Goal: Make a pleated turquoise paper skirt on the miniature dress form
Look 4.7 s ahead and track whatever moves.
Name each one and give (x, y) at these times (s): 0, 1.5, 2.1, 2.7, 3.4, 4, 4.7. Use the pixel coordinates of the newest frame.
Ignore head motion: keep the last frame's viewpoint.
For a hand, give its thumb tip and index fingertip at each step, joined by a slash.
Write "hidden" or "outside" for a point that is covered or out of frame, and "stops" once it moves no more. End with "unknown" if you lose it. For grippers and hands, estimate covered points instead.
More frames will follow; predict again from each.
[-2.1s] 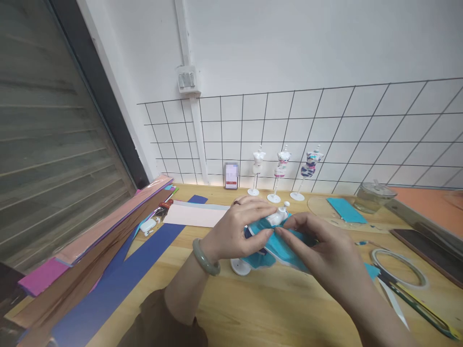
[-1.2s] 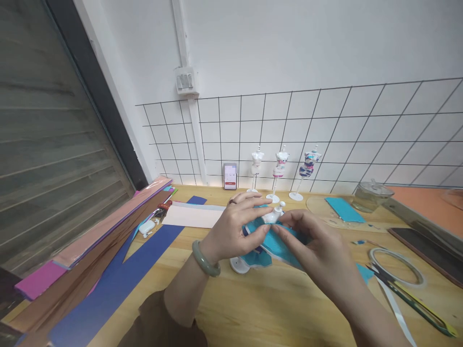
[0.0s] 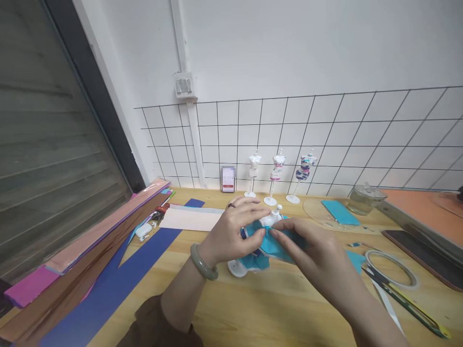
turquoise paper strip with white edge: (276, 245) (277, 243) (277, 245) (275, 242) (275, 242) (273, 241) (271, 236)
right hand: (275, 233)/(274, 235) (278, 231)/(275, 231) (276, 236)/(270, 239) (276, 231)/(274, 234) (274, 228)/(278, 234) (276, 232)/(272, 234) (276, 236)/(271, 244)

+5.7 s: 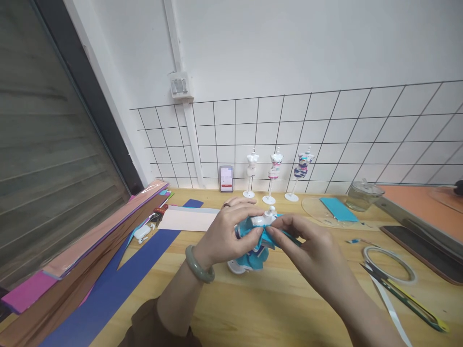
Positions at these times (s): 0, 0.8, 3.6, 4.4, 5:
miniature dress form with tiered paper skirt: (254, 247) (247, 253) (255, 244) (251, 252) (254, 257)
turquoise paper strip with white edge: (268, 236) (262, 217) (257, 218) (252, 220) (259, 226)
yellow and black thread snips: (404, 296) (404, 296) (421, 290) (282, 273) (286, 269)
left hand: (261, 231)/(269, 217) (249, 208)/(249, 206) (252, 208)/(248, 195) (245, 207)/(242, 198) (252, 213)/(250, 201)
right hand: (271, 229)/(273, 236) (263, 236)/(258, 232) (435, 295)/(423, 293) (281, 259)/(271, 272) (285, 257)/(276, 271)

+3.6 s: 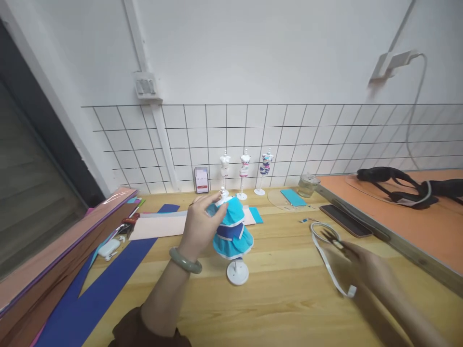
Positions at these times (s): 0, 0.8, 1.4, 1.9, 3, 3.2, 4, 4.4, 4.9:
miniature dress form with tiered paper skirt: (231, 234) (229, 242) (232, 245) (233, 245) (235, 249) stops
turquoise paper strip with white edge: (232, 212) (228, 215) (234, 218) (237, 219) (239, 223) stops
yellow and black thread snips: (341, 246) (254, 252) (257, 248) stops
left hand: (227, 204)/(224, 193) (221, 204)/(218, 196) (228, 208)/(225, 198) (228, 210)/(227, 199) (232, 212)/(231, 201) stops
right hand: (347, 246)/(342, 246) (252, 239)/(245, 253) (255, 237)/(249, 251) (255, 236)/(253, 259) (254, 235)/(252, 255) (255, 235)/(250, 253) (255, 235)/(255, 258) (256, 234)/(261, 264) (256, 234)/(264, 266)

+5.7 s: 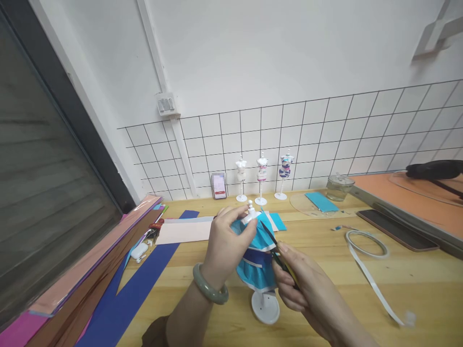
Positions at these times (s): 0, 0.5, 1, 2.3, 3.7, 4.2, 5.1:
miniature dress form with tiered paper skirt: (257, 258) (256, 258) (253, 252) (254, 265) (253, 258) (253, 256) (270, 248)
turquoise paper strip with white edge: (260, 232) (261, 232) (255, 225) (289, 276) (248, 242) (242, 246) (262, 240)
yellow and black thread snips: (279, 254) (278, 253) (279, 256) (333, 259) (314, 244) (288, 213) (298, 212)
left hand: (254, 220)/(253, 209) (252, 219)/(251, 208) (247, 215)/(246, 204) (261, 235)/(264, 215) (254, 223)/(253, 215) (249, 221)/(249, 207) (261, 235)/(256, 202)
right hand: (276, 241)/(287, 276) (276, 241)/(285, 277) (277, 247)/(278, 273) (299, 283)/(302, 269) (284, 244)/(291, 250) (265, 223)/(275, 221) (280, 219)/(282, 214)

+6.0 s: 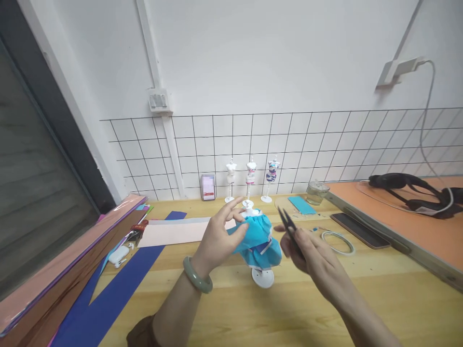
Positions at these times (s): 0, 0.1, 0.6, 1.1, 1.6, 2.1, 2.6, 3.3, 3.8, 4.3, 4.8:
miniature dress form with tiered paper skirt: (259, 244) (260, 244) (260, 246) (258, 246) (257, 246) (257, 246) (257, 246) (257, 243) (259, 246) (258, 246) (267, 239)
turquoise paper strip with white edge: (254, 232) (254, 233) (253, 238) (253, 236) (252, 237) (252, 237) (253, 237) (254, 231) (257, 234) (258, 237) (270, 221)
yellow and black thread snips: (290, 229) (284, 247) (278, 256) (277, 257) (272, 248) (269, 244) (269, 243) (306, 269) (310, 278) stops
left hand: (247, 224)/(244, 197) (247, 223)/(243, 197) (247, 224)/(244, 197) (245, 223)/(244, 198) (247, 225)/(247, 200) (247, 225)/(248, 200) (247, 225)/(247, 200) (244, 222)/(247, 200) (247, 227)/(246, 197) (250, 232)/(251, 199) (217, 229)/(222, 225)
right hand: (291, 226)/(277, 237) (290, 239)/(282, 265) (277, 247)/(278, 275) (274, 248)/(273, 274) (270, 232)/(261, 259) (268, 231)/(261, 257) (268, 234)/(265, 258) (309, 273)/(308, 278) (269, 217)/(271, 209) (260, 212)/(253, 216) (278, 204)/(269, 207)

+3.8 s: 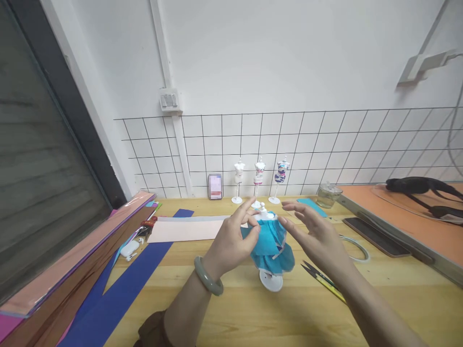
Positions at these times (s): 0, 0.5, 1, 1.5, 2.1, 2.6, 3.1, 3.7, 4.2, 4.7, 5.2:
miniature dress form with tiered paper skirt: (271, 247) (269, 247) (278, 241) (280, 250) (278, 249) (279, 252) (279, 252) (279, 254) stops
turquoise paper strip with white edge: (268, 235) (269, 237) (281, 222) (284, 237) (283, 236) (284, 240) (285, 239) (284, 237) (280, 242) stops
turquoise paper offcut: hidden hidden (227, 238) (210, 255) stops
left hand: (258, 227)/(257, 197) (261, 232)/(263, 199) (225, 228)/(230, 224) (264, 217)/(265, 213) (274, 226)/(268, 216) (277, 232)/(272, 217) (278, 233)/(263, 211) (282, 246)/(265, 209) (289, 248)/(278, 227) (273, 235)/(274, 224) (273, 237)/(274, 225)
right hand: (281, 218)/(282, 210) (272, 212)/(264, 217) (290, 205)/(280, 207) (296, 220)/(282, 213) (293, 221)/(293, 215) (295, 220)/(290, 223) (295, 217)/(288, 214) (295, 217)/(287, 216) (283, 218)/(283, 223) (295, 236)/(293, 234) (286, 240)/(287, 254)

